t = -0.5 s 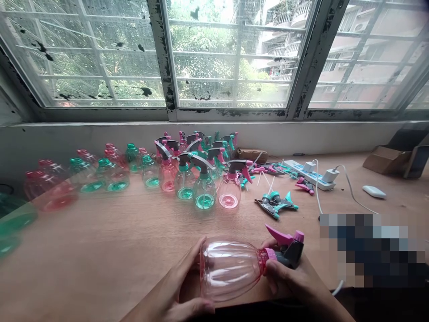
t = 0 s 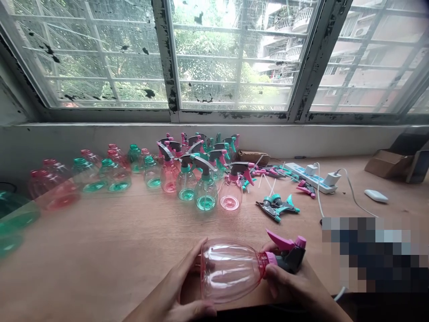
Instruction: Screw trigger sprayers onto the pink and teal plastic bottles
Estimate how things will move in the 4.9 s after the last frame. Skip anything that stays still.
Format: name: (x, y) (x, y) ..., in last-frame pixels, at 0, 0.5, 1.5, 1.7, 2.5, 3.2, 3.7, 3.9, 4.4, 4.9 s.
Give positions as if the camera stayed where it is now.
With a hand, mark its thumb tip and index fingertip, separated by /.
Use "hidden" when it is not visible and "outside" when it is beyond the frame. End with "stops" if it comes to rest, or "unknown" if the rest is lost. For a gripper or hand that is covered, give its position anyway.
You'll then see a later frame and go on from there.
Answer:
left hand: (209, 307)/(205, 239) (208, 305)/(202, 239) (207, 298)/(202, 236) (209, 303)/(198, 235) (209, 300)/(206, 240) (208, 297)/(204, 238) (209, 301)/(203, 238) stops

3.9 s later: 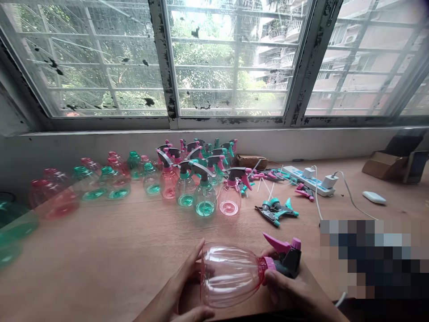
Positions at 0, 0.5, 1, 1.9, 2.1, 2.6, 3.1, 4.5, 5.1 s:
left hand: (207, 312)/(198, 241) (207, 312)/(200, 241) (207, 312)/(200, 243) outside/(205, 249) (208, 319)/(204, 246) outside/(203, 247) (206, 315)/(203, 249) (204, 305)/(202, 241) (207, 314)/(202, 243)
right hand: (263, 270)/(261, 260) (263, 274)/(261, 261) (264, 270)/(263, 260) (265, 269)/(263, 257) (266, 268)/(263, 257) (264, 269)/(265, 259) (272, 263)/(266, 262) (281, 246)/(272, 275) (281, 243)/(274, 272)

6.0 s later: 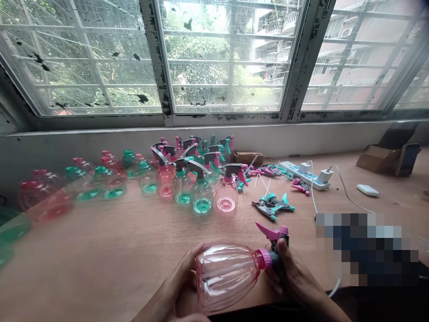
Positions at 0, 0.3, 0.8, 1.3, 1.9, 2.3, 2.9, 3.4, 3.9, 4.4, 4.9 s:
left hand: (201, 311)/(200, 244) (198, 313)/(198, 241) (204, 314)/(204, 243) (202, 307)/(201, 241) (201, 298)/(200, 242) (201, 295)/(198, 243) (204, 310)/(197, 243) outside/(198, 241) outside/(199, 243) outside/(200, 244) (203, 311)/(199, 244)
right hand: (278, 236)/(275, 278) (277, 236)/(276, 278) (276, 235)/(276, 271) (272, 236)/(272, 269) (271, 236)/(272, 269) (272, 237)/(271, 267) (272, 239)/(271, 274) (272, 238)/(273, 275) (272, 239)/(273, 274) (272, 239)/(271, 270) (271, 239)/(270, 268)

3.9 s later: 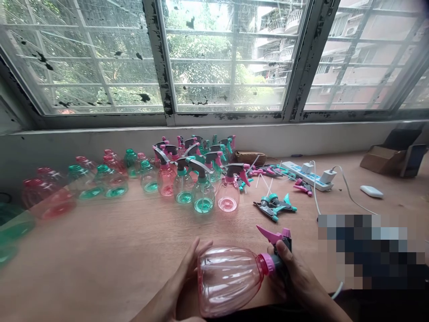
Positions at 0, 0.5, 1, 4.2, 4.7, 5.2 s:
translucent pink bottle: (229, 280) (228, 282) (229, 278) (191, 215) (198, 197) (202, 201)
pink and black trigger sprayer: (280, 247) (278, 248) (278, 247) (292, 202) (285, 186) (288, 185)
left hand: outside/(200, 243) outside/(201, 243) (204, 311)/(201, 243) (113, 240)/(165, 171) (177, 238)/(156, 166) (189, 240)/(158, 166)
right hand: (274, 239)/(275, 275) (274, 240)/(273, 270) (274, 239)/(272, 268) (289, 190)/(270, 229) (282, 180)/(267, 226) (296, 177)/(274, 228)

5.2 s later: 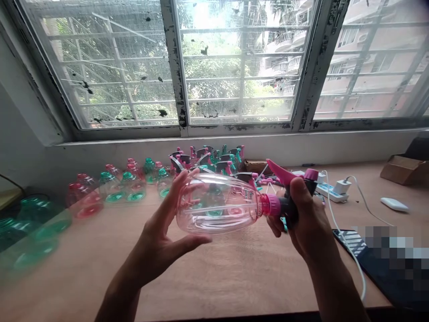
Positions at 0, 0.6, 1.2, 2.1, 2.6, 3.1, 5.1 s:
translucent pink bottle: (219, 203) (218, 232) (216, 215) (213, 214) (213, 222) (215, 222) (185, 207)
pink and black trigger sprayer: (292, 192) (287, 197) (290, 195) (308, 214) (299, 206) (312, 224) (178, 180)
left hand: (208, 235)/(185, 174) (224, 270)/(198, 204) (224, 255)/(182, 182) (192, 244)/(192, 180) (181, 208)/(191, 192) (156, 193)/(194, 179) unknown
right hand: (298, 185)/(281, 230) (293, 186)/(278, 233) (291, 189)/(265, 222) (295, 213)/(267, 220) (282, 204)/(270, 238) (290, 225)/(273, 243) (242, 267)/(244, 263)

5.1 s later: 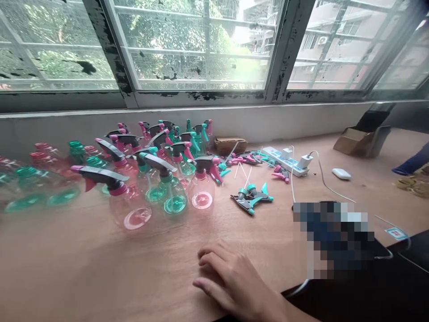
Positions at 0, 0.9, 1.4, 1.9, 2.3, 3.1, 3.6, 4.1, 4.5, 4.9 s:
translucent teal bottle: hidden hidden hidden (165, 277) (162, 286) (178, 296) (175, 289) (183, 287) (177, 275) (172, 282)
teal and black trigger sprayer: (244, 202) (244, 202) (244, 202) (242, 222) (264, 235) (243, 261) (240, 263) (243, 262) (235, 253) (234, 258)

